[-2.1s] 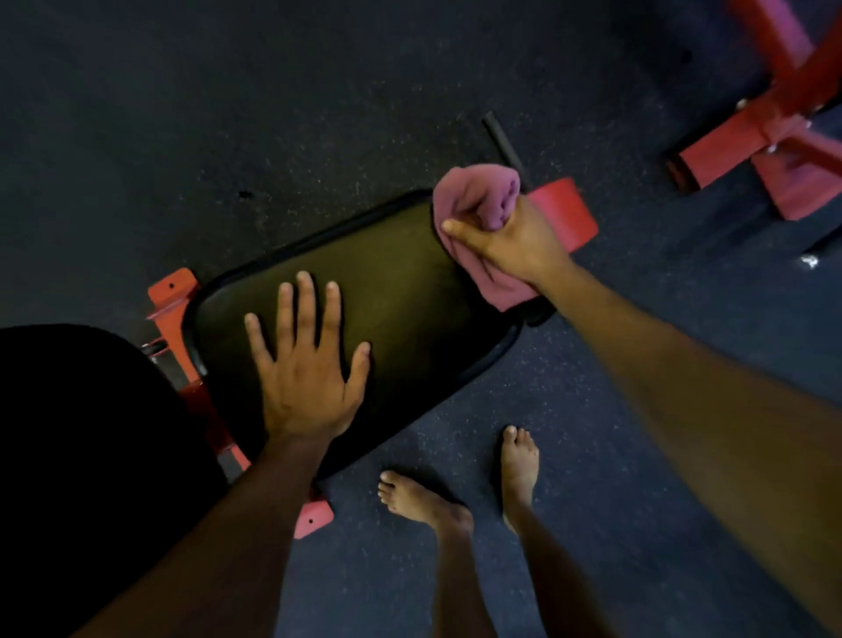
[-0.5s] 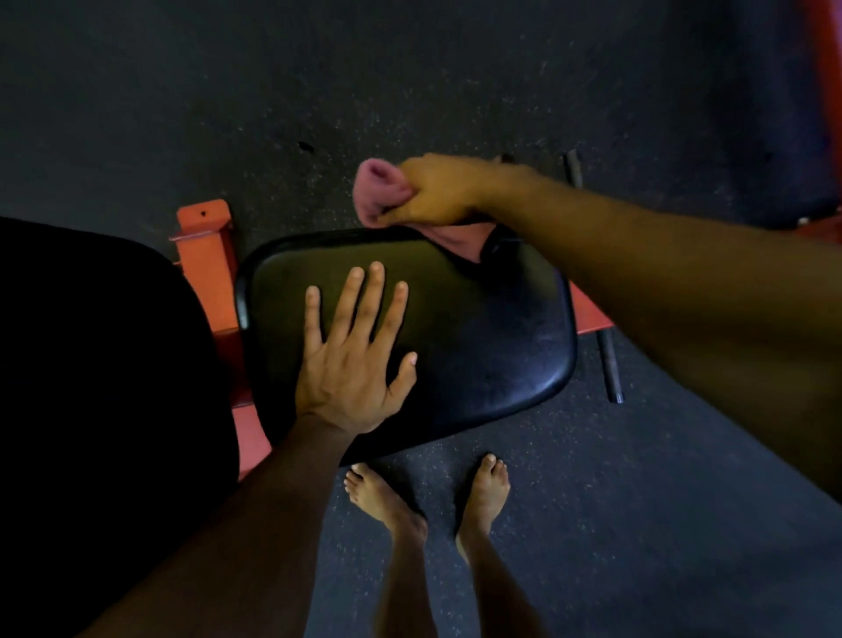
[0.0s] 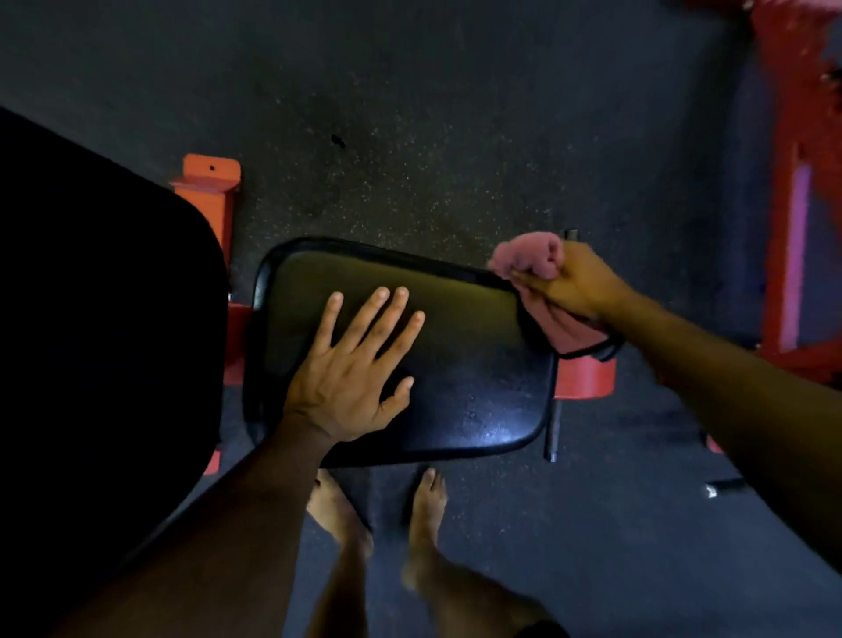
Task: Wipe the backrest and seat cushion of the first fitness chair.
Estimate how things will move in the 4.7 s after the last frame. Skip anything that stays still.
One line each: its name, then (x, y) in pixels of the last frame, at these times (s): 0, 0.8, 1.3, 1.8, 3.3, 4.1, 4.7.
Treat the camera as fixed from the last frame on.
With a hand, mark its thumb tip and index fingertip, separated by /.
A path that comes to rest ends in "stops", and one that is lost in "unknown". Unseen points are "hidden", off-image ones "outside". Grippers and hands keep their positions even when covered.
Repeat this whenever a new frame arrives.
pink cleaning cloth: (546, 283) (288, 226) (332, 227) (546, 290) (470, 462) (330, 460) (260, 510)
left hand: (404, 376)/(411, 310) (400, 359)/(405, 303) (400, 362)/(407, 306) (407, 368)/(421, 317) (406, 389)/(459, 362) stops
right hand: (493, 271)/(495, 262) (283, 236)/(278, 235) (316, 223)/(294, 225) (535, 279)/(533, 256) (475, 452)/(472, 442) (359, 458)/(371, 450) (281, 491)/(305, 493)

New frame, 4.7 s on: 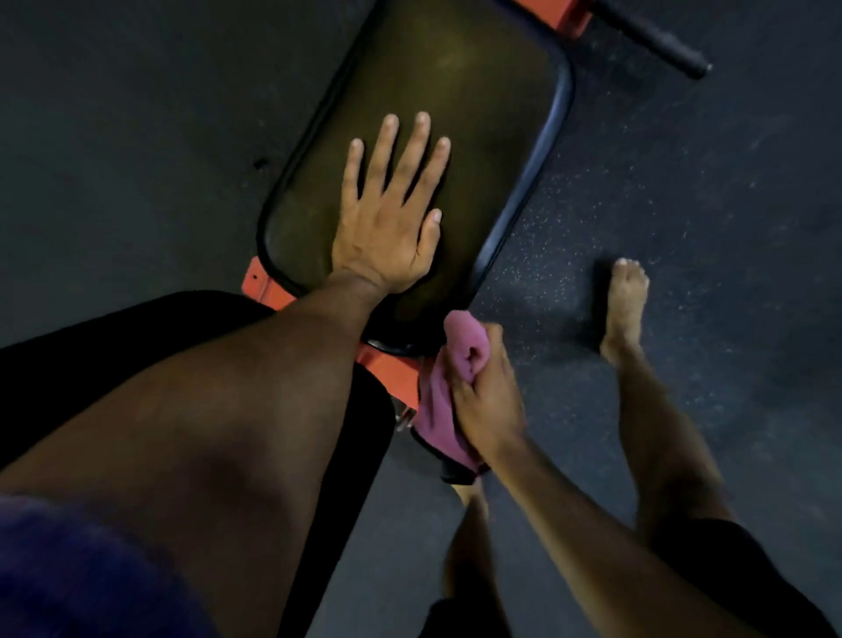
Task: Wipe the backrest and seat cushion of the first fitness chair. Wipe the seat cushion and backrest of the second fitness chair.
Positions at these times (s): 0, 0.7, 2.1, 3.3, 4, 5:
pink cleaning cloth: (450, 381) (563, 259) (290, 241) (438, 337) hidden hidden
left hand: (432, 209)/(431, 137) (259, 336)/(212, 267) (224, 424)/(113, 357) (191, 412)/(125, 346) unknown
right hand: (453, 360)/(462, 344) (511, 278)/(461, 221) (324, 253)/(280, 287) (454, 334)/(315, 324) unknown

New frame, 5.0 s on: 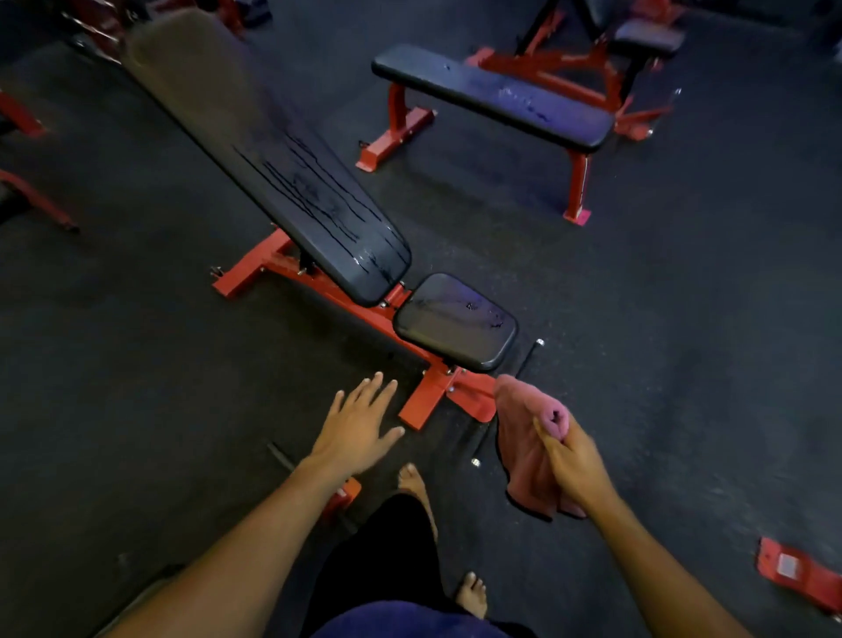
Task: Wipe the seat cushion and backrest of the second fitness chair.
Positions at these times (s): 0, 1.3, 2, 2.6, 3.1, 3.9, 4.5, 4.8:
pink cleaning cloth: (529, 441) (454, 309) (426, 312) (418, 323) (418, 319) (466, 338) (457, 344) (487, 344)
left hand: (402, 425)/(393, 376) (382, 264)/(389, 243) (382, 264)/(390, 245) (383, 264)/(390, 245) (383, 262)/(391, 245) (431, 301)/(432, 287) stops
right hand: (540, 422)/(533, 413) (443, 316)/(445, 289) (415, 315)/(403, 300) (408, 332)/(393, 319) (401, 325)/(393, 305) (448, 342)/(451, 319) (439, 352)/(426, 340) (478, 345)/(472, 323)

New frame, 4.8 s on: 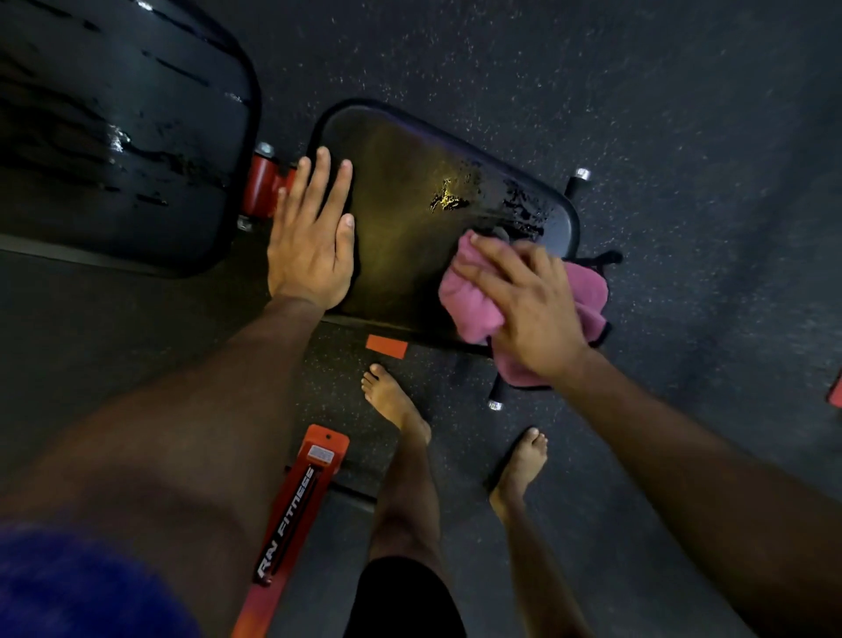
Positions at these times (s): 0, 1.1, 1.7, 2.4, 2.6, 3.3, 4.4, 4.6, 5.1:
pink cleaning cloth: (513, 305) (510, 185) (579, 228) (510, 355) (569, 259) (609, 156) (428, 123) (361, 118) (440, 139)
right hand: (491, 305)/(468, 255) (473, 173)/(485, 127) (566, 186)/(567, 184) (520, 314)/(526, 311) (564, 205)/(566, 218) (556, 142)/(556, 151) (381, 103)/(390, 109) (312, 100)/(310, 78) (377, 112)/(389, 109)

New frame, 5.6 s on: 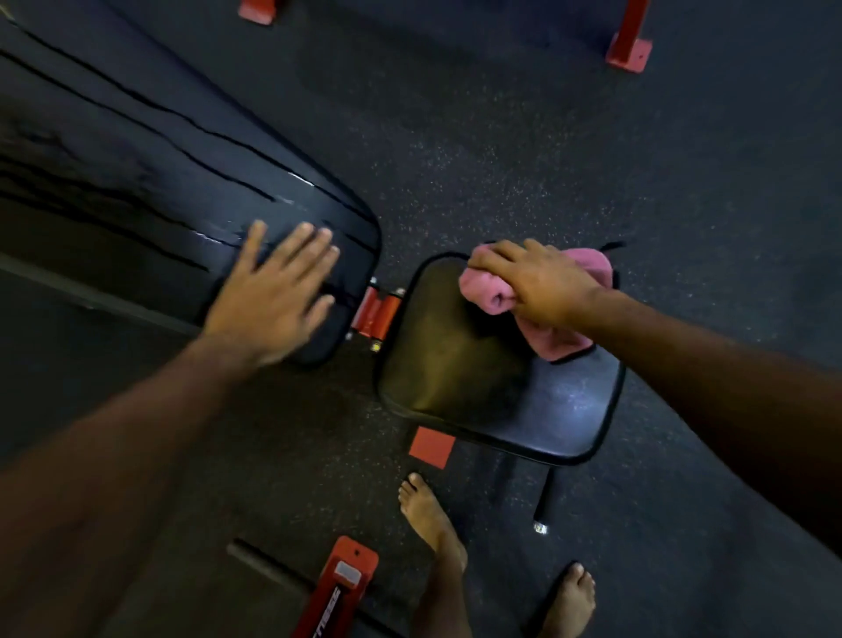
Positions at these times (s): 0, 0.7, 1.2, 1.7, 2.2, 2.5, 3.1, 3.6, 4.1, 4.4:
pink cleaning cloth: (537, 296) (414, 363) (437, 334) (461, 283) (356, 460) (392, 433) (441, 435) (481, 437) (455, 460) (483, 438)
left hand: (328, 296)/(326, 246) (281, 281)/(286, 222) (280, 280)/(286, 222) (279, 280)/(287, 224) (286, 279)/(302, 223) (321, 300)/(356, 251) (321, 297)/(351, 253) (321, 297)/(350, 253) (326, 299)/(348, 250) (500, 365)/(519, 324)
right hand: (501, 291)/(469, 258) (398, 423)/(368, 396) (402, 392)/(377, 360) (407, 313)/(406, 289) (388, 411)/(376, 417) (445, 433)/(417, 420) unknown

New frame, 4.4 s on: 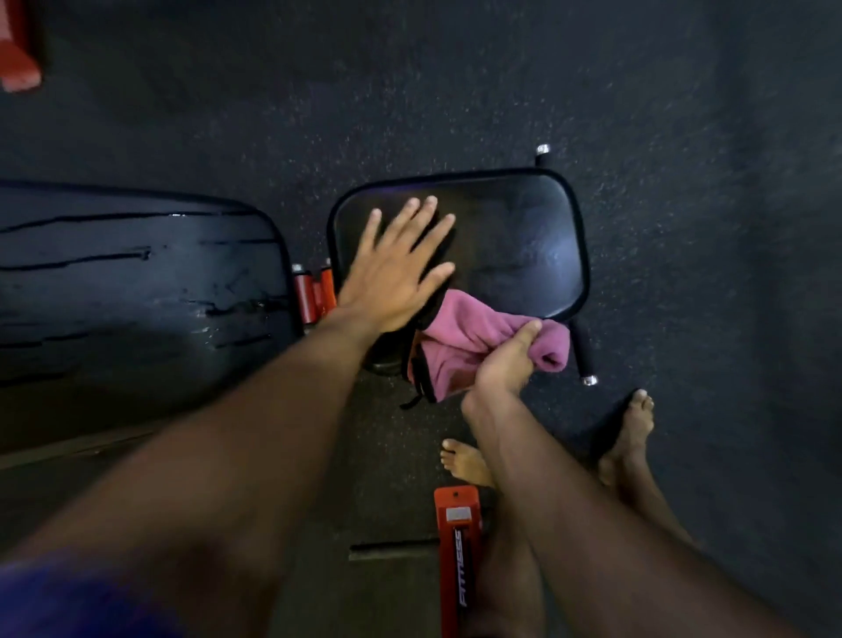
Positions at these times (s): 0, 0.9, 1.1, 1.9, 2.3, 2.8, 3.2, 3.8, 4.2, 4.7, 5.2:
pink cleaning cloth: (480, 342) (449, 376) (540, 334) (696, 564) hidden hidden hidden hidden hidden hidden hidden
left hand: (448, 269)/(444, 218) (443, 265)/(443, 215) (445, 263)/(444, 216) outside/(49, 612) outside outside unknown
right hand: (536, 321)/(505, 325) (503, 332)/(474, 345) (596, 283)/(578, 295) (687, 424)/(608, 378) unknown

